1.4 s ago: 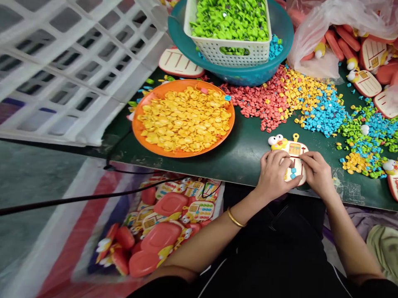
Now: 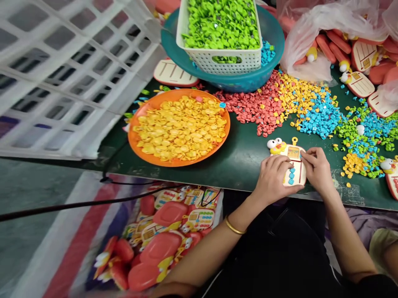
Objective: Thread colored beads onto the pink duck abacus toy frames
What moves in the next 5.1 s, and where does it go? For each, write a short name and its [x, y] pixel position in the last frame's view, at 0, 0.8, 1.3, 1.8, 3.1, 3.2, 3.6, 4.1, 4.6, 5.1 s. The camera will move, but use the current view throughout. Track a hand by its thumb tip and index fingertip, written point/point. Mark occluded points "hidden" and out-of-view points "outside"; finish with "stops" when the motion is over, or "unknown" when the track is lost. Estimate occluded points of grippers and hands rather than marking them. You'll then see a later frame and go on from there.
small green bead: hidden hidden hidden hidden hidden hidden [297, 172] [293, 182] stops
left hand: [303, 188]/[293, 170] [301, 186]/[296, 166] [300, 185]/[296, 165] [299, 187]/[295, 166] [303, 187]/[301, 160] [303, 189]/[302, 165] [301, 187]/[302, 158] [301, 187]/[293, 149] [302, 189]/[304, 162] [302, 190]/[295, 173]
right hand: [302, 160]/[296, 156] [314, 146]/[309, 145] [328, 148]/[325, 144] [302, 159]/[297, 153] [325, 151]/[323, 152] [315, 151]/[313, 152] [306, 156]/[303, 158] [294, 157]/[289, 157] [328, 147]/[323, 146] [329, 151]/[326, 151]

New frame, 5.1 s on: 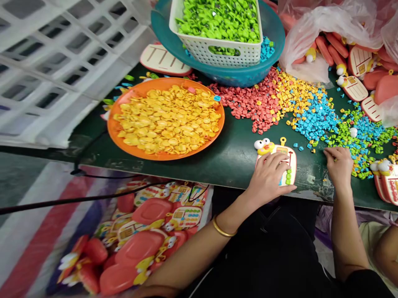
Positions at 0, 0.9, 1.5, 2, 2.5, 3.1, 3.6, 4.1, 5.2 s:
pink duck abacus toy frame: [279, 166] [281, 167] [281, 167] [278, 169] [279, 170] [275, 173] hidden hidden hidden
pink duck abacus toy frame: [354, 88] [354, 88] [354, 88] [354, 88] [354, 88] [354, 88] [354, 88] [350, 83] [268, 175]
left hand: [295, 188]/[289, 171] [294, 191]/[293, 164] [300, 183]/[298, 167] [296, 181]/[294, 192] [284, 162]/[282, 158] [268, 173]/[252, 150] unknown
right hand: [323, 151]/[320, 151] [291, 156]/[287, 157] [341, 184]/[338, 184] [299, 190]/[295, 184] [295, 166]/[292, 164] [291, 164]/[289, 158] [277, 167]/[276, 158] [342, 81]/[350, 90] [275, 147]/[275, 149]

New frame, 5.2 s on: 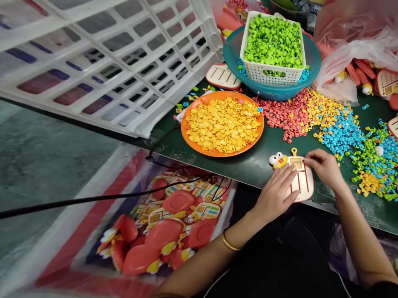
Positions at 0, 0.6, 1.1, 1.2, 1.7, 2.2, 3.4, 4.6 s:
left hand: [297, 192]/[299, 170] [298, 192]/[300, 167] [299, 189]/[290, 181] [301, 190]/[289, 185] [301, 190]/[305, 173] [302, 189]/[295, 174] [299, 184]/[308, 172] [295, 176]/[294, 163]
right hand: [303, 153]/[303, 155] [289, 139]/[288, 139] [311, 169]/[304, 166] [311, 174]/[302, 172] [297, 142]/[295, 143] [302, 171]/[294, 172] [311, 173]/[303, 166] [310, 145]/[310, 145]

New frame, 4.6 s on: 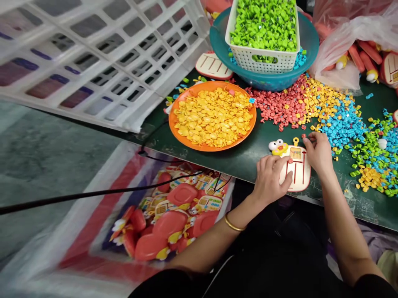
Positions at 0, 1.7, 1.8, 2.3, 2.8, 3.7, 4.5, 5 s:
left hand: [290, 173]/[289, 160] [289, 172]/[296, 161] [289, 172]/[293, 160] [291, 175]/[295, 162] [298, 181]/[293, 171] [297, 177]/[292, 169] [297, 180]/[293, 169] [297, 180]/[298, 167]

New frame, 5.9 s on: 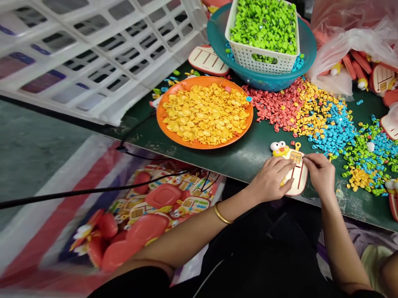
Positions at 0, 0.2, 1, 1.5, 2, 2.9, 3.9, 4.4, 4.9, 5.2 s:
left hand: [293, 180]/[297, 167] [293, 179]/[290, 170] [297, 185]/[295, 172] [298, 183]/[304, 167] [298, 184]/[305, 168] [298, 185]/[300, 168] [299, 189]/[300, 168] [298, 189]/[299, 168] [299, 188]/[300, 168] [302, 190]/[302, 168]
right hand: [308, 156]/[304, 155] [303, 163]/[297, 159] [305, 163]/[298, 160] [308, 157]/[304, 155] [317, 146]/[313, 144] [323, 155]/[317, 153] [307, 157]/[302, 154] [309, 156]/[304, 157] [337, 159]/[332, 160] [332, 156]/[330, 156]

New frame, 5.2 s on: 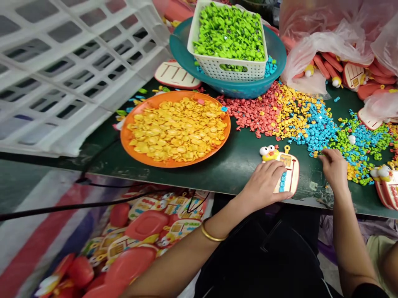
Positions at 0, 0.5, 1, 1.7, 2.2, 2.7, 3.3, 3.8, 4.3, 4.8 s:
small green bead: hidden hidden hidden hidden [303, 156] [294, 175] [295, 179] [295, 179] [295, 179] hidden
left hand: [291, 194]/[289, 171] [292, 196]/[290, 162] [296, 199]/[292, 175] [293, 193]/[297, 165] [295, 196]/[301, 170] [295, 198]/[296, 172] [296, 196]/[297, 155] [296, 197]/[295, 175] [295, 198]/[299, 163] [305, 197]/[306, 200]
right hand: [317, 155]/[315, 155] [294, 163]/[289, 161] [320, 152]/[316, 151] [327, 166]/[323, 164] [303, 153]/[300, 152] [299, 148]/[295, 148] [295, 162]/[289, 159] [326, 164]/[321, 165] [322, 172]/[317, 169] [309, 197]/[304, 194]

